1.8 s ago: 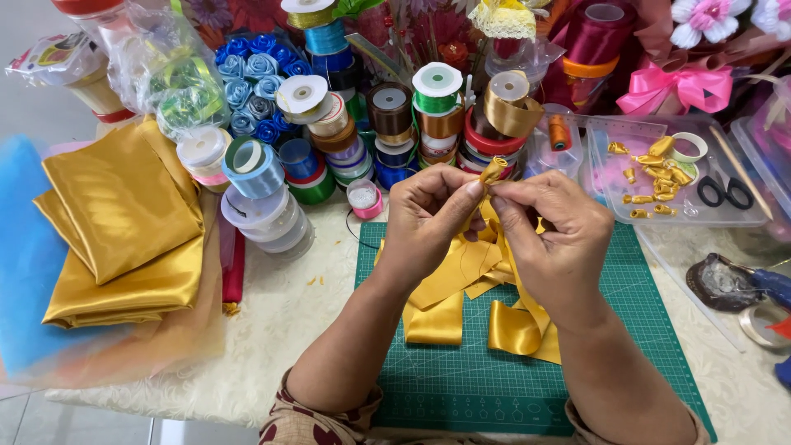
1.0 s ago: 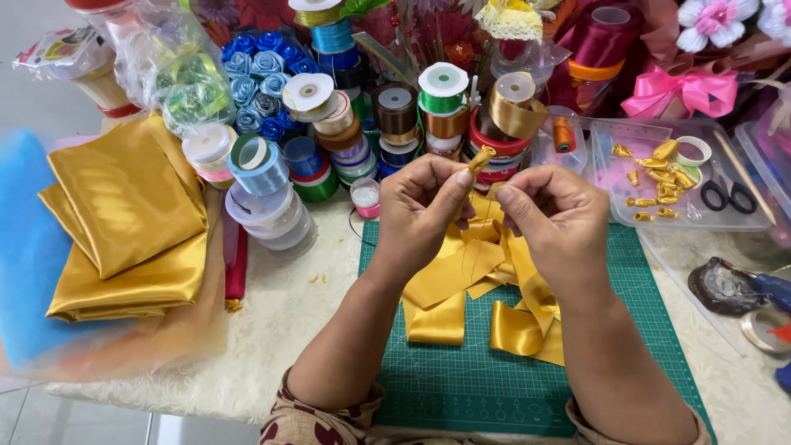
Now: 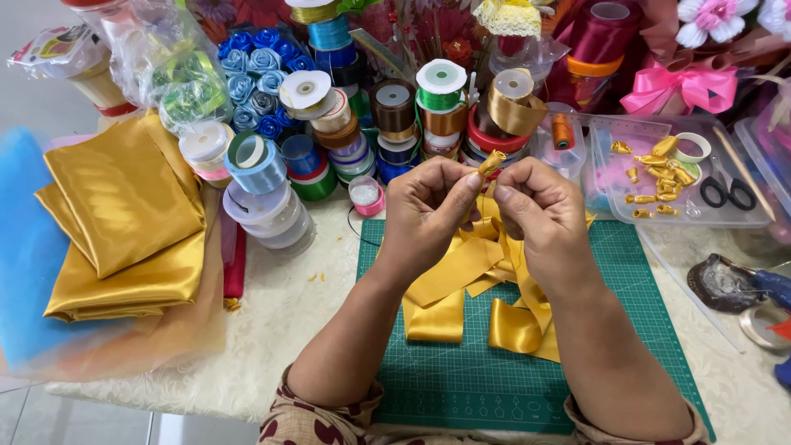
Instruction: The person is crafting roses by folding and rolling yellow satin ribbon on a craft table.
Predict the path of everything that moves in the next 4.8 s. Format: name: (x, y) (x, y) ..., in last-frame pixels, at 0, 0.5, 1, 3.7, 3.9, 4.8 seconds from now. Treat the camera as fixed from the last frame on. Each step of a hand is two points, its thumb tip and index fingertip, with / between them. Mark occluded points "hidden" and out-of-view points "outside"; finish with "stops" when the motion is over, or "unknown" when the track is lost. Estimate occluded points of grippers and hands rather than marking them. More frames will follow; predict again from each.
rolled yellow satin ribbon rosebud: (489, 164) (486, 158) hidden (455, 146) (486, 162) (485, 160)
sewing needle with thin thread: (493, 185) (482, 188) hidden (558, 180) (491, 178) (487, 177)
left hand: (477, 178)/(483, 177) (471, 171)/(478, 172) (502, 187)/(507, 189) (446, 158)/(453, 159) (475, 174)/(485, 178) (475, 174)/(485, 172)
right hand: (500, 185)/(496, 197) (490, 179)/(513, 133) (500, 173)/(505, 179) (576, 183)/(583, 187) (502, 179)/(494, 170) (499, 182)/(487, 173)

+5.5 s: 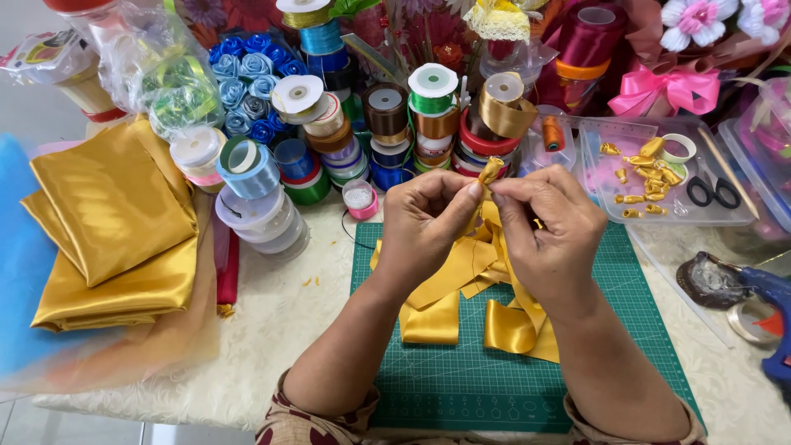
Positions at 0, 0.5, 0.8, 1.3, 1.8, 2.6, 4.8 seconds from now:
rolled yellow satin ribbon rosebud: (489, 172) (485, 168) (480, 165) (485, 165) hidden hidden (413, 151)
left hand: (478, 188)/(484, 186) (475, 184)/(482, 181) (468, 181)/(476, 178) (472, 179)/(476, 179) (491, 187)/(494, 190) (487, 189)/(489, 196) (409, 150)/(419, 158)
right hand: (496, 182)/(489, 186) (492, 180)/(492, 186) (504, 181)/(498, 194) (496, 175)/(503, 157) (490, 177)/(496, 181) (489, 169)/(493, 177) unknown

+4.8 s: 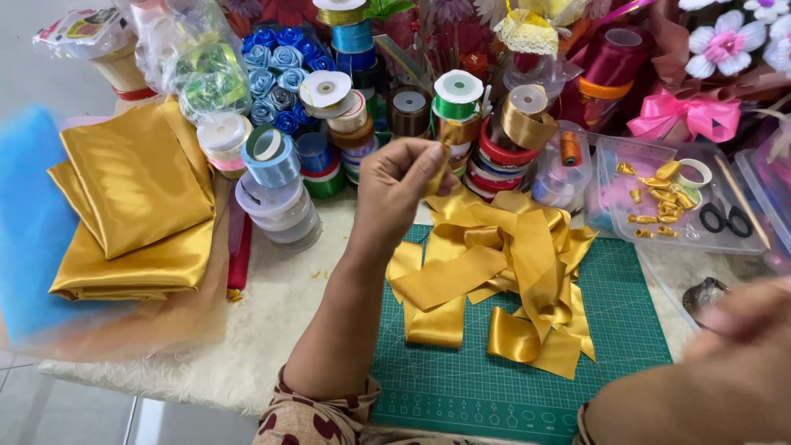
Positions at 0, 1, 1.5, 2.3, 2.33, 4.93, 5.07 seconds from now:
rolled yellow satin ribbon rosebud: (444, 151) (515, 184) (520, 193) (513, 197) (513, 197) (420, 120) (451, 141)
left hand: (440, 150)/(449, 158) (503, 198)/(510, 191) (508, 207)/(517, 204) (514, 211)/(513, 207) (514, 212)/(514, 208) (414, 134)/(424, 142) (444, 155)/(451, 168)

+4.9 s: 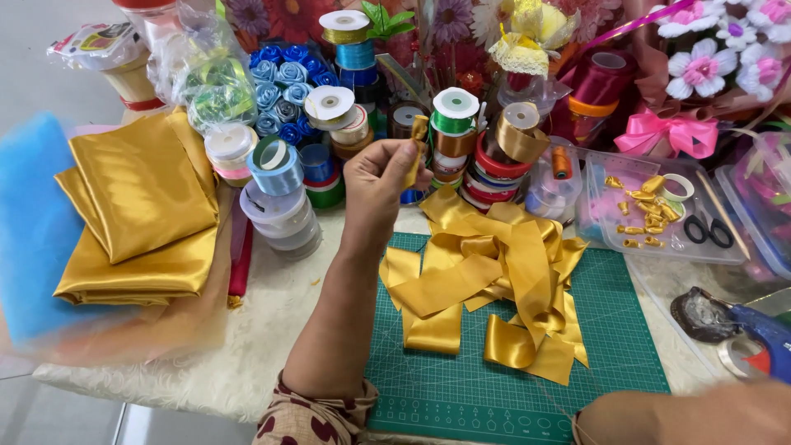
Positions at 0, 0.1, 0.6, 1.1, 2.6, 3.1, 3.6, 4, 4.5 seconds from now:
rolled yellow satin ribbon rosebud: (418, 133) (447, 153) (507, 191) (506, 190) (382, 128) (340, 120) (361, 130) (378, 141) (393, 150)
sewing needle with thin thread: hidden hidden (498, 220) (496, 223) hidden hidden hidden (585, 178) (533, 123)
left hand: (412, 146)/(421, 154) (440, 165)/(447, 178) (495, 207)/(502, 207) (492, 204)/(499, 203) (377, 138)/(379, 144) (333, 131)/(337, 134) (352, 144)/(356, 142) (366, 155)/(364, 151) (381, 166)/(374, 170)
right hand: (714, 417)/(745, 418) (547, 288)/(550, 291) (499, 218)/(517, 200) (499, 225)/(516, 205) unknown

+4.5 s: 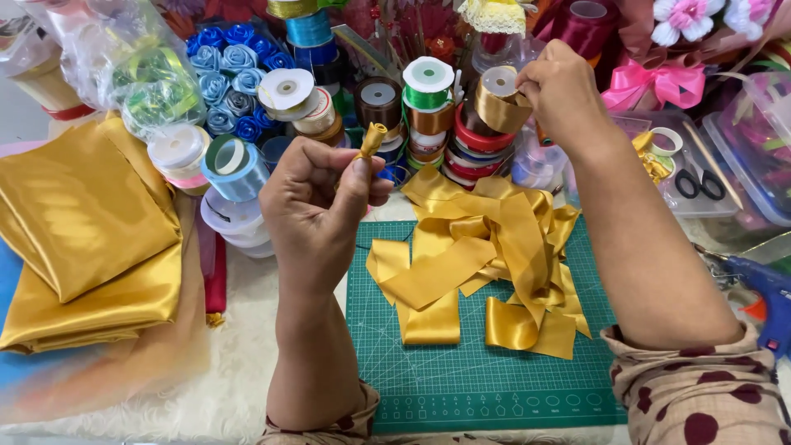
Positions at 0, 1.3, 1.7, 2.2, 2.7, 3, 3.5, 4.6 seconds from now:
rolled yellow satin ribbon rosebud: (372, 140) (356, 137) (362, 138) (373, 137) (408, 148) (434, 154) (432, 150) (467, 159)
black-handled scissors: (696, 177) (696, 177) (696, 177) (696, 177) (695, 178) (695, 178) (737, 174) (512, 239)
left hand: (361, 160)/(353, 166) (348, 158)/(340, 163) (353, 157)/(346, 163) (362, 157)/(353, 163) (393, 162)/(388, 162) (418, 164)/(419, 156) (416, 159)/(413, 154) (452, 167)/(445, 154)
right hand: (521, 80)/(517, 84) (453, 90)/(458, 93) (459, 94)/(463, 101) (449, 93)/(452, 95) (694, 135)/(691, 142) (691, 194)/(728, 195) (744, 172)/(770, 181) (519, 284)/(505, 259)

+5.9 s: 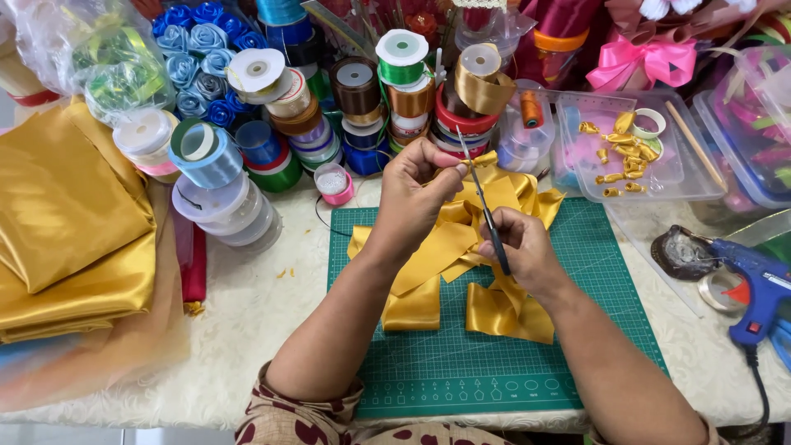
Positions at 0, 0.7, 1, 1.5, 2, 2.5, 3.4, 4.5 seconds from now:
left hand: (466, 167)/(459, 164) (469, 168)/(467, 161) (470, 171)/(468, 166) (467, 166)/(466, 165) (467, 174)/(469, 172) (462, 170)/(464, 169) (466, 174)/(467, 173) (446, 164)/(446, 162)
right hand: (471, 245)/(485, 241) (469, 247)/(490, 237) (469, 248)/(491, 234) (472, 239)/(495, 233) (473, 239)/(497, 230) (474, 235)/(497, 234) (474, 235)/(497, 231) (484, 223)/(505, 225)

